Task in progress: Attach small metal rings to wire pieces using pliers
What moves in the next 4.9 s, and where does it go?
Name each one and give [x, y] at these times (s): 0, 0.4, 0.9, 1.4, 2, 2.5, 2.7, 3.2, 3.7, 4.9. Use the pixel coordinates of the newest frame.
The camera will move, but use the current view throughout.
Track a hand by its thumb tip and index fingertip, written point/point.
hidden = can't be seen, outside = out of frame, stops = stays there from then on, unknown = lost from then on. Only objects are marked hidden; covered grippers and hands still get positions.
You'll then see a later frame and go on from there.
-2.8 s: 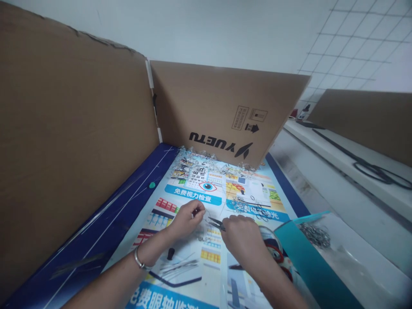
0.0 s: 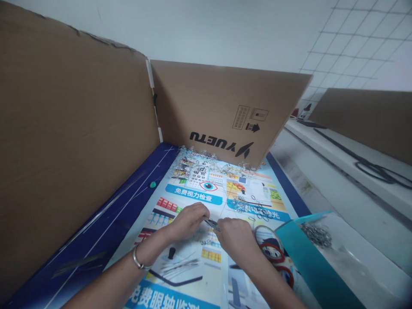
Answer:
small needle-nose pliers: [216, 225] [217, 223] [216, 225] [215, 225] [216, 226] [216, 226] [216, 224] [224, 208] [219, 206] [209, 215]
wire piece with clear beads and rings: [205, 230] [203, 228] [204, 228] [205, 229] [205, 230] [205, 230] [204, 228] [205, 220] [204, 218] [197, 214]
left hand: [203, 216]/[207, 222] [203, 212]/[205, 218] [204, 214]/[206, 220] [204, 217]/[208, 222] [204, 216]/[206, 223] [204, 217]/[206, 223] [203, 214]/[205, 220] [199, 206]/[200, 210] [197, 204]/[198, 208] [190, 198]/[190, 201]
right hand: [217, 229]/[222, 231] [217, 226]/[223, 229] [219, 228]/[222, 231] [216, 229]/[222, 232] [214, 229]/[220, 231] [215, 229]/[221, 231] [215, 228]/[221, 230] [222, 211]/[217, 218] [218, 206]/[212, 212] [208, 219]/[202, 213]

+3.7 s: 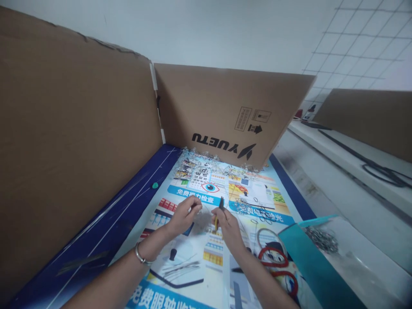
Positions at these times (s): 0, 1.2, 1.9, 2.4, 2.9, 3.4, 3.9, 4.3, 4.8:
small needle-nose pliers: [221, 208] [211, 217] [214, 216] [214, 215] [212, 218] stops
wire piece with clear beads and rings: [206, 220] [199, 216] stops
left hand: [199, 205]/[200, 209] [192, 199]/[192, 203] [197, 202]/[198, 205] [197, 205]/[199, 207] stops
right hand: [220, 208]/[214, 214] [209, 221]/[204, 214] [214, 219]/[215, 215] [215, 219]/[215, 213] [214, 222]/[216, 219] [214, 221]/[217, 220] stops

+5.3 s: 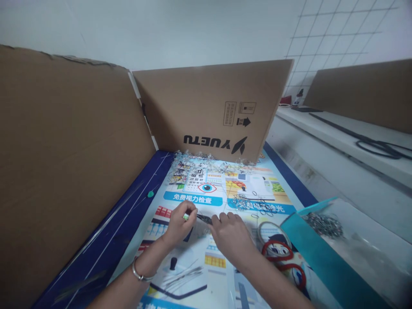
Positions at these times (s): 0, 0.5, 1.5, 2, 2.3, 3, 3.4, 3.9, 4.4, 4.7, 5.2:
small needle-nose pliers: [210, 221] [210, 221] [209, 220] [210, 220] [210, 220] [210, 221] [219, 212] [218, 212] [220, 210] [222, 209] [223, 208]
wire piece with clear beads and rings: [194, 218] [194, 218] [192, 216] [193, 218] [194, 218] [194, 218] [188, 211] [201, 219] [204, 224] [205, 223] [208, 221]
left hand: [195, 210]/[195, 214] [194, 210]/[195, 214] [192, 208]/[194, 211] [195, 211]/[197, 214] [195, 212]/[198, 215] [196, 212]/[197, 215] [186, 200]/[186, 203] [190, 202]/[190, 207] [194, 205]/[193, 210] stops
right hand: [211, 226]/[215, 224] [211, 226]/[215, 226] [212, 224]/[216, 222] [212, 224]/[216, 223] [212, 225]/[216, 224] [212, 225]/[216, 226] [214, 215]/[216, 220] [212, 216]/[210, 214] [214, 214]/[215, 216] [216, 212]/[217, 216] [218, 211]/[218, 214]

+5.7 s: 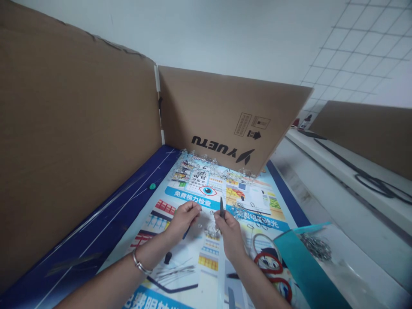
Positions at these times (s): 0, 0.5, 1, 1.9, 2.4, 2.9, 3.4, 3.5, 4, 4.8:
small needle-nose pliers: [222, 213] [218, 216] stops
right hand: [217, 215]/[216, 217] [213, 219]/[213, 221] [210, 222]/[210, 224] [209, 221]/[209, 218] [209, 222]/[210, 223] [209, 221]/[212, 225] [210, 221]/[210, 221] stops

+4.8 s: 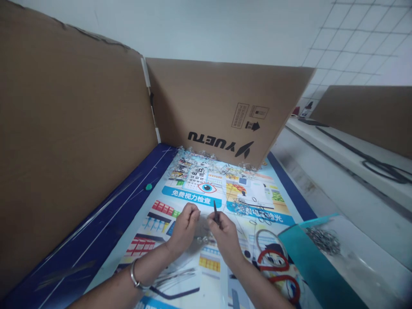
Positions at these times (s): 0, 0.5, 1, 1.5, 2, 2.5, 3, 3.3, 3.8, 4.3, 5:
wire piece with clear beads and rings: [203, 234] [204, 234] [202, 235] [203, 233] [200, 231] [202, 230] [202, 229] [202, 229] [200, 230] stops

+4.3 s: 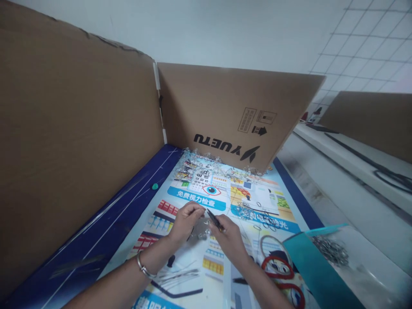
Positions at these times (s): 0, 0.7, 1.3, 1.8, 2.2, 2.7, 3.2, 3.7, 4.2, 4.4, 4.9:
left hand: [203, 210]/[204, 214] [203, 210]/[204, 215] [203, 211]/[204, 216] [203, 212]/[205, 216] [205, 220]/[204, 217] [205, 220]/[202, 220] [205, 213]/[204, 214] [206, 215]/[201, 213] [202, 209]/[201, 215] [201, 206]/[200, 214] [200, 206]/[200, 215]
right hand: [212, 224]/[211, 224] [217, 226]/[214, 225] [216, 227]/[215, 231] [214, 231]/[219, 238] [214, 230]/[221, 237] [214, 230]/[221, 237] [212, 229]/[217, 237] [212, 228]/[216, 237] [212, 228]/[215, 237] [213, 228]/[218, 237] [213, 230]/[219, 239]

